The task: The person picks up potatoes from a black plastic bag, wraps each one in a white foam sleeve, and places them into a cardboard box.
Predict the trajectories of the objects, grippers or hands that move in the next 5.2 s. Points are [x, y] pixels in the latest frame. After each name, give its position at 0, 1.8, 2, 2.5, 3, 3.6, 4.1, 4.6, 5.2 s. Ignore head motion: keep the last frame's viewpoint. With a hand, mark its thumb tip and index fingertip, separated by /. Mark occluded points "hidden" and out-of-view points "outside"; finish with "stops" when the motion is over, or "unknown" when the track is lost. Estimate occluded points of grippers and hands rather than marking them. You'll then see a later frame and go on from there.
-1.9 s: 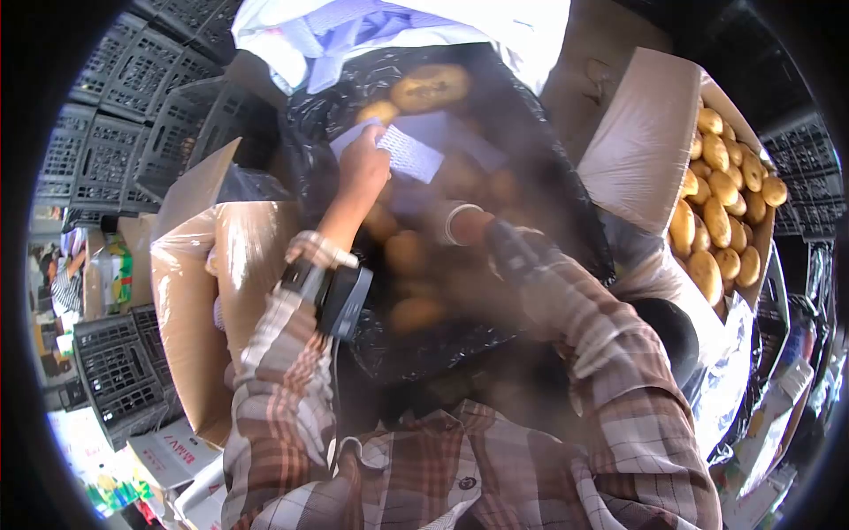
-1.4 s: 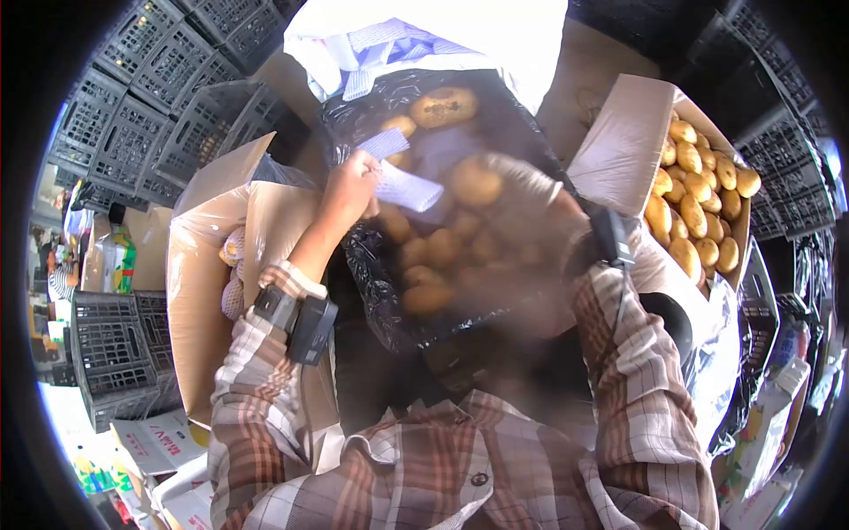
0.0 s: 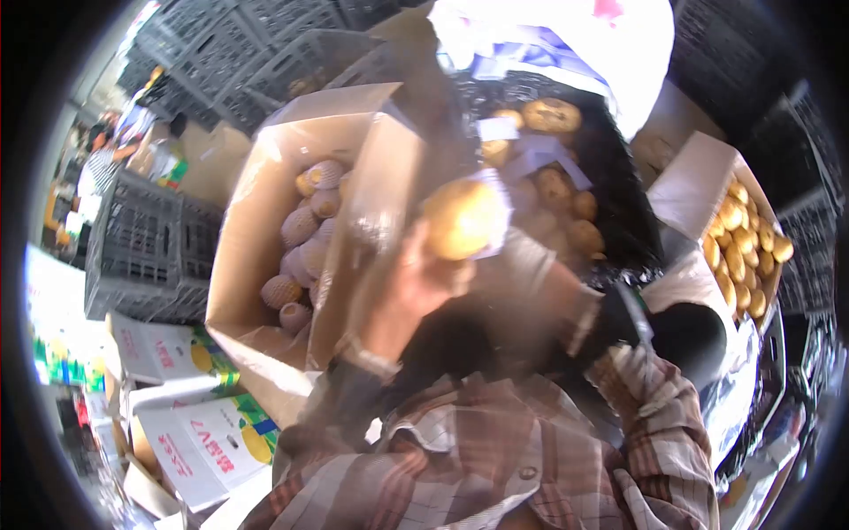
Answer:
white foam sleeve: hidden [511, 145] [512, 157] [505, 167] [495, 183] [324, 183] hidden hidden hidden
long yellow potato: hidden hidden hidden [533, 137] [465, 220] [321, 192] hidden hidden hidden
white foam sleeve: [497, 129] [497, 129] [497, 129] [497, 129] [497, 129] [497, 129] [507, 126] [520, 141] [477, 200]
yellow potato: hidden hidden hidden hidden hidden hidden hidden [553, 166] [439, 218]
left hand: [414, 219]/[463, 213] [505, 144]/[502, 140] [509, 153]/[503, 151] [520, 134]/[518, 140] [414, 210]/[455, 204] [317, 166]/[316, 152] [503, 122]/[503, 123] [518, 136]/[517, 141] [402, 213]/[448, 210]
right hand: [464, 221]/[443, 213] [592, 158]/[593, 157] [543, 179]/[547, 178] [556, 134]/[538, 136] [501, 184]/[489, 175] [538, 209]/[541, 205] [549, 217]/[552, 211] [571, 147]/[556, 151] [486, 190]/[469, 185]

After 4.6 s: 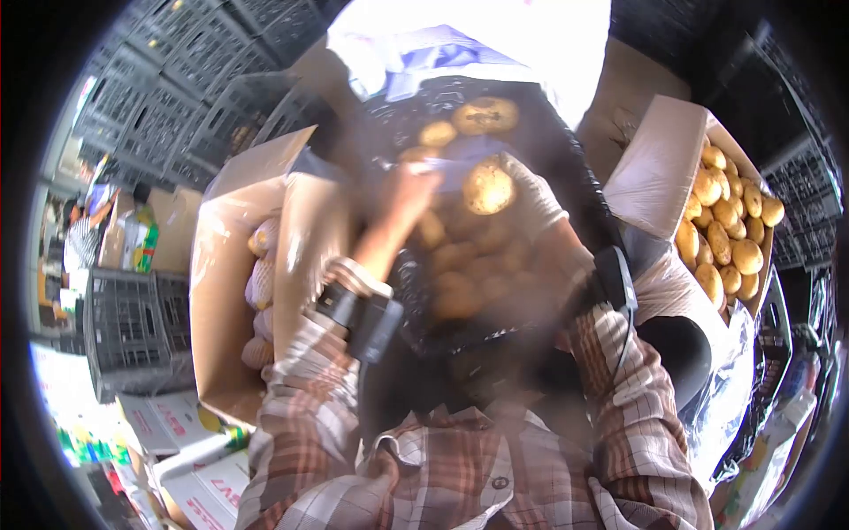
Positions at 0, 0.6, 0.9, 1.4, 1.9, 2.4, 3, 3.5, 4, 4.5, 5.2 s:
white foam sleeve: [442, 172] [388, 272] [300, 324] hidden hidden hidden hidden hidden hidden hidden hidden
yellow potato: [488, 187] [357, 296] [303, 308] hidden hidden hidden hidden hidden hidden hidden hidden
white foam sleeve: hidden hidden [466, 157] [466, 157] [469, 150] [439, 181] [425, 196] [458, 210] [496, 214] [343, 265] hidden
yellow potato: hidden hidden hidden hidden hidden hidden [466, 216] [457, 257] [465, 256] [344, 301] hidden
left hand: [439, 168]/[442, 170] [318, 302]/[365, 284] [299, 327]/[271, 308] [330, 227]/[328, 216] [457, 172]/[454, 162] [409, 177]/[411, 179] [474, 259]/[432, 214] [482, 279]/[443, 224] [439, 246]/[453, 220] [335, 286]/[327, 260] [391, 214]/[393, 202]
right hand: [504, 162]/[491, 168] [399, 254]/[384, 250] [305, 371]/[298, 351] [481, 234]/[483, 221] [484, 224]/[482, 213] [487, 229]/[489, 209] [507, 188]/[479, 190] [496, 214]/[494, 205] [488, 245]/[491, 234] [373, 298]/[365, 287] [502, 187]/[507, 172]

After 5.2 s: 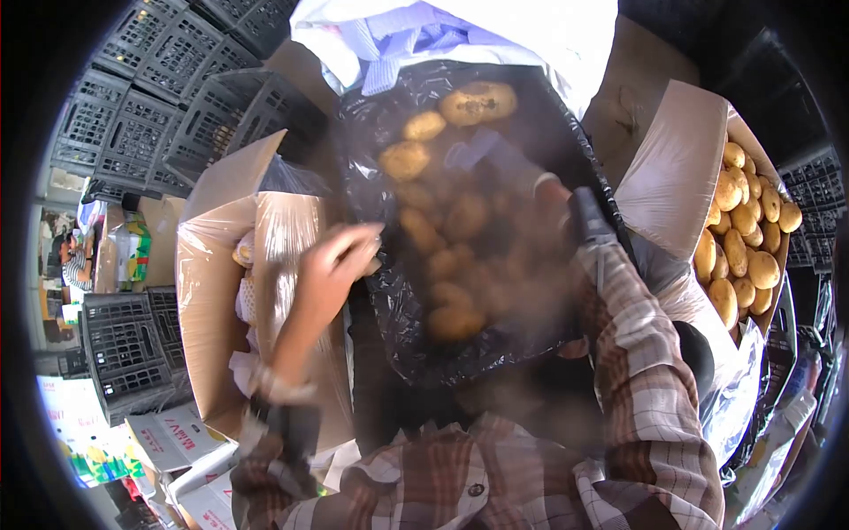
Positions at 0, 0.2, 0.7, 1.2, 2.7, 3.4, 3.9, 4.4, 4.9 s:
white foam sleeve: [471, 150] [471, 150] [454, 139] [362, 187] [464, 186] [203, 350] hidden hidden hidden
yellow potato: hidden hidden hidden hidden [429, 209] [205, 346] [234, 325] stops
white foam sleeve: hidden hidden hidden [461, 165] [461, 165] [461, 165] [458, 165] [455, 164] [467, 213]
left hand: [365, 246]/[368, 228] [465, 173]/[463, 162] [482, 148]/[483, 131] [344, 176]/[335, 168] [403, 258]/[416, 216] [203, 373]/[193, 359] [478, 196]/[479, 189] [476, 179]/[473, 159] [452, 159]/[461, 164]
right hand: [499, 186]/[504, 167] [501, 169]/[499, 163] [503, 187]/[501, 186] [488, 189]/[490, 172] [498, 182]/[475, 202] [326, 311]/[326, 295] [499, 143]/[505, 137] [490, 143]/[499, 138] [494, 162]/[500, 169]

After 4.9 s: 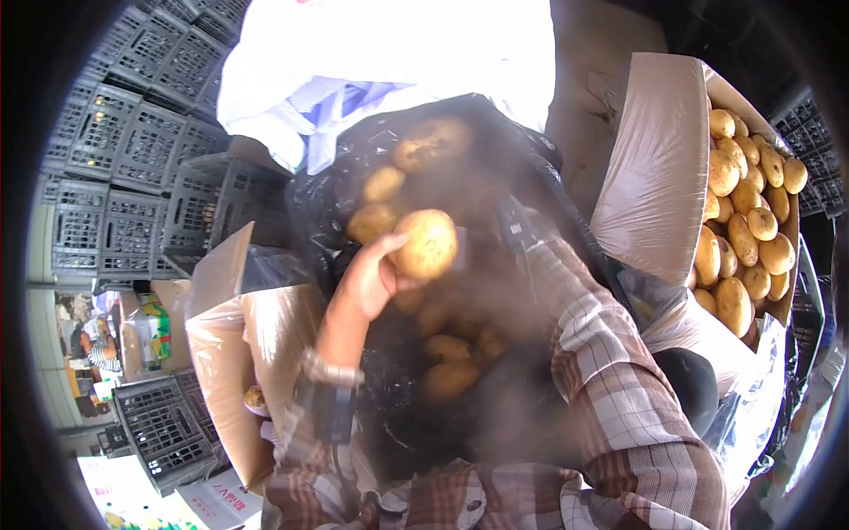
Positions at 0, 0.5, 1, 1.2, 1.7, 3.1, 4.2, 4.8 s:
white foam sleeve: [441, 277] [461, 377] [430, 347] [454, 345] [448, 357] [433, 303] [354, 337] [242, 361]
round yellow potato: [424, 244] [421, 395] [380, 344] [403, 339] [403, 360] [393, 321] hidden [240, 359]
left hand: [398, 235]/[417, 229] [401, 407]/[421, 356] [354, 379]/[394, 345] [371, 386]/[406, 344] [338, 382]/[389, 348] [342, 389]/[380, 347] [339, 438]/[299, 414] [273, 348]/[271, 332]
right hand: [460, 205]/[470, 208] [452, 196]/[456, 188] [481, 224]/[475, 210] [593, 217]/[586, 182] [464, 221]/[464, 213] [717, 249]/[724, 195] [321, 470]/[305, 462] [469, 255]/[474, 240]

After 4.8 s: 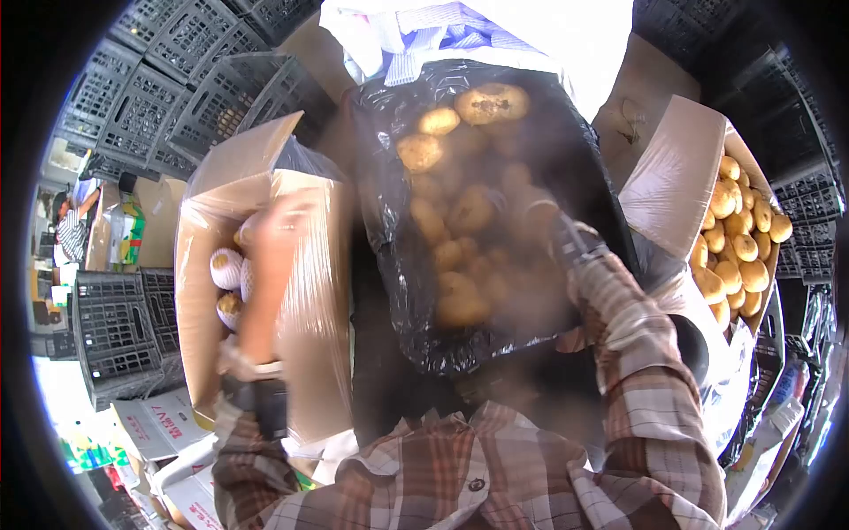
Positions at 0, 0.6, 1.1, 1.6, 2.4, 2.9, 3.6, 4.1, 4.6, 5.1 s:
white foam sleeve: [494, 199] [457, 193] [406, 187] [403, 196] [463, 258] [191, 324] [223, 343] stops
long yellow potato: hidden hidden hidden [474, 213] [418, 299] [191, 330] [222, 346] stops
yellow potato: hidden hidden hidden hidden hidden hidden hidden hidden [712, 196] [739, 238]
left hand: [312, 217]/[314, 201] [497, 208]/[493, 205] [386, 161]/[382, 156] [378, 200]/[357, 196] [352, 341]/[405, 310] [200, 341]/[182, 328] [474, 257]/[470, 251] [462, 294]/[463, 295] [479, 310]/[482, 291] [518, 284]/[533, 261]
right hand: [503, 202]/[508, 192] [504, 191]/[511, 186] [510, 184]/[508, 170] [486, 237]/[486, 205] [453, 249]/[425, 249] [398, 260]/[402, 261] [485, 272]/[481, 258] [490, 274]/[487, 266] [704, 201]/[676, 173] [635, 234]/[636, 200]

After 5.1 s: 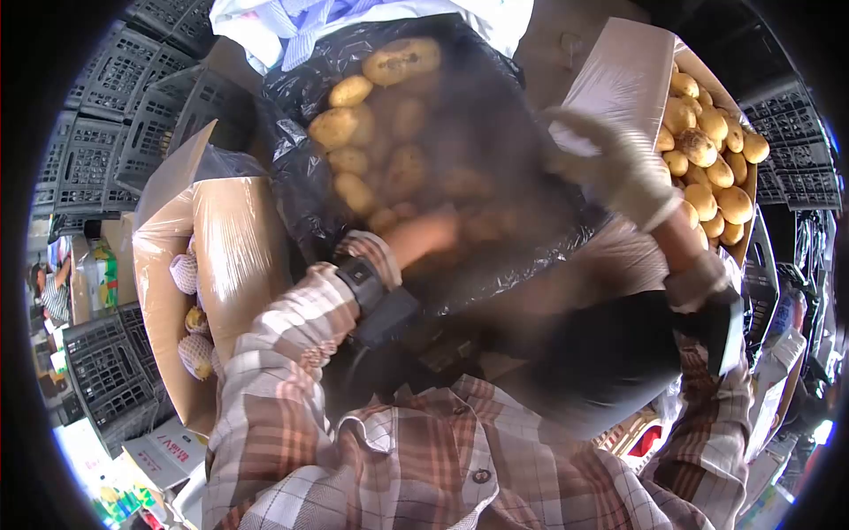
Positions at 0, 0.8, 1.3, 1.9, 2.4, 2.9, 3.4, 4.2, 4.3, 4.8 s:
large scarred potato: [402, 61] [402, 61] [402, 61] [402, 61] [402, 61] [422, 79] hidden hidden hidden hidden
white foam sleeve: hidden hidden hidden hidden [315, 24] [277, 143] [286, 183] [285, 292] [217, 324] [170, 305]
yellow potato: hidden hidden hidden hidden hidden hidden [434, 170] [276, 325] [228, 339] [173, 310]
left hand: [459, 238]/[473, 211] [485, 232]/[484, 218] [443, 176]/[416, 157] [592, 98]/[584, 83] [315, 44]/[300, 26] [266, 128]/[263, 125] [267, 163]/[251, 173] [241, 355]/[270, 306] [227, 347]/[210, 320] [249, 328]/[213, 302]
right hand: [556, 159]/[552, 120] [482, 207]/[480, 187] [737, 148]/[749, 159] [715, 119]/[732, 98] [378, 119]/[358, 104] [354, 121]/[349, 112] [439, 181]/[430, 143] [289, 261]/[282, 256] [237, 373]/[235, 357] [357, 179]/[373, 174]

